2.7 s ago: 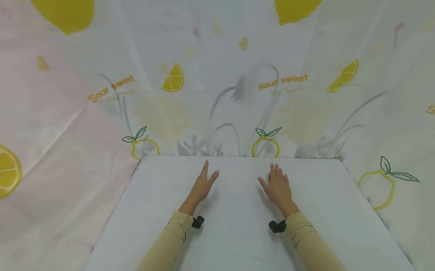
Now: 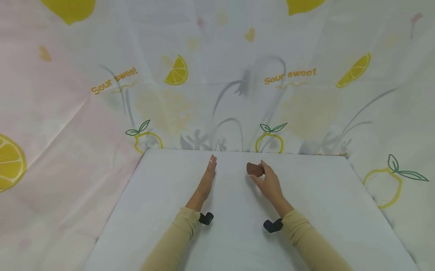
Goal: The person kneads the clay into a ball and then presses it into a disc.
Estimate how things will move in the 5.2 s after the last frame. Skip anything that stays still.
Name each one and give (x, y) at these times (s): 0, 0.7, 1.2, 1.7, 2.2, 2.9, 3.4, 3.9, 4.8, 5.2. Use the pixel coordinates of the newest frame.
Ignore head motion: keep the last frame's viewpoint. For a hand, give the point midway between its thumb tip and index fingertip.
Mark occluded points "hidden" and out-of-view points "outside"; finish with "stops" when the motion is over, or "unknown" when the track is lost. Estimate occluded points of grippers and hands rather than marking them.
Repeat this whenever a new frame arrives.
brown clay lump: (255, 169) (234, 172) (227, 177) (226, 178) (228, 182) (226, 187) (228, 185) (228, 183) (225, 182) (228, 179)
left hand: (209, 158) (210, 157) (212, 156) (213, 156) (216, 156) (222, 160) (221, 161) (220, 157) stops
right hand: (254, 169) (232, 171) (225, 175) (223, 175) (223, 169) (227, 159) (231, 153) (229, 156) (225, 156) (230, 149)

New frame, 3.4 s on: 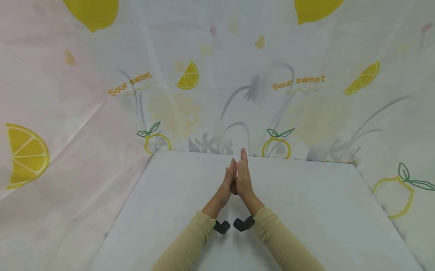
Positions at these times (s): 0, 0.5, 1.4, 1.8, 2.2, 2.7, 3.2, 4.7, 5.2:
brown clay lump: (235, 187) (235, 185) (232, 183) (235, 180) (236, 178) (229, 181) hidden (230, 184) (232, 180)
left hand: (229, 163) (228, 159) (229, 158) (229, 159) (225, 155) (221, 153) (225, 153) (219, 158) (224, 158)
right hand: (238, 156) (236, 159) (232, 158) (238, 152) (236, 153) (228, 160) (224, 159) (228, 163) (232, 152)

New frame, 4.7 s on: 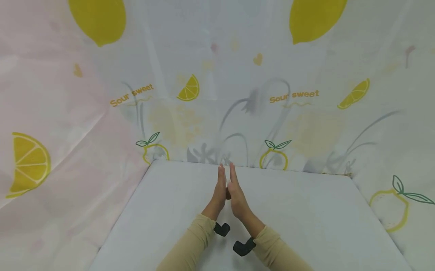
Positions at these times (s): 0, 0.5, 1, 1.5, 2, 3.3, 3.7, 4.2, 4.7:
left hand: (218, 167) (223, 167) (219, 164) (221, 166) (224, 173) (224, 168) (218, 163) (220, 163) (226, 168)
right hand: (227, 172) (230, 161) (235, 168) (228, 171) (236, 158) (237, 161) (232, 167) (231, 173) (234, 162)

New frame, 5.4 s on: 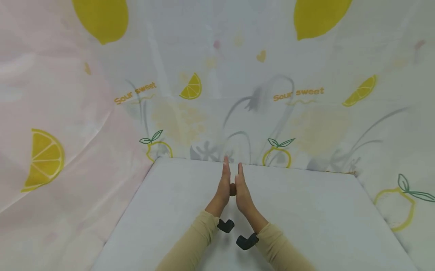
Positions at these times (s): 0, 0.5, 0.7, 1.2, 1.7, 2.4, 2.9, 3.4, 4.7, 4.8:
brown clay lump: (233, 190) (231, 192) (233, 191) (237, 189) (231, 191) (241, 185) (234, 188) hidden (234, 189) (235, 189)
left hand: (222, 160) (225, 167) (228, 169) (224, 167) (222, 159) (230, 163) (224, 158) (233, 167) stops
right hand: (235, 169) (232, 169) (235, 163) (238, 164) (232, 170) (244, 156) (235, 168) (234, 161) (236, 160) (237, 159)

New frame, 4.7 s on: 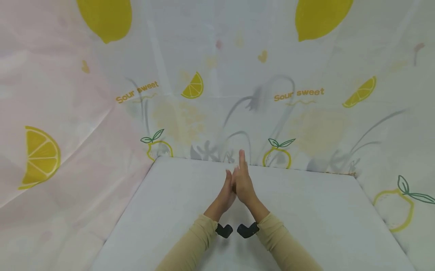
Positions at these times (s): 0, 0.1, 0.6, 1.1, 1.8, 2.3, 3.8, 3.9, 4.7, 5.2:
left hand: (231, 168) (230, 167) (225, 161) (229, 168) (224, 161) (230, 165) (236, 170) (236, 170) (231, 165) (233, 169)
right hand: (236, 159) (238, 158) (235, 169) (237, 165) (235, 169) (235, 167) (240, 160) (242, 159) (233, 167) (243, 157)

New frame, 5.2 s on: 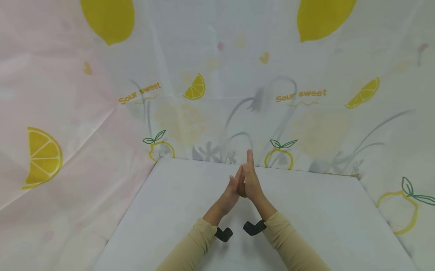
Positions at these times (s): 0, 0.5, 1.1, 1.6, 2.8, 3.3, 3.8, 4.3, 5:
brown clay lump: (242, 190) (233, 194) (239, 190) (232, 194) (235, 193) (237, 191) (239, 190) (232, 194) (238, 189)
left hand: (234, 169) (227, 163) (233, 170) (225, 163) (228, 161) (235, 168) (229, 162) (226, 161) (231, 164)
right hand: (244, 158) (234, 171) (243, 157) (232, 170) (237, 173) (237, 167) (240, 165) (232, 173) (241, 165)

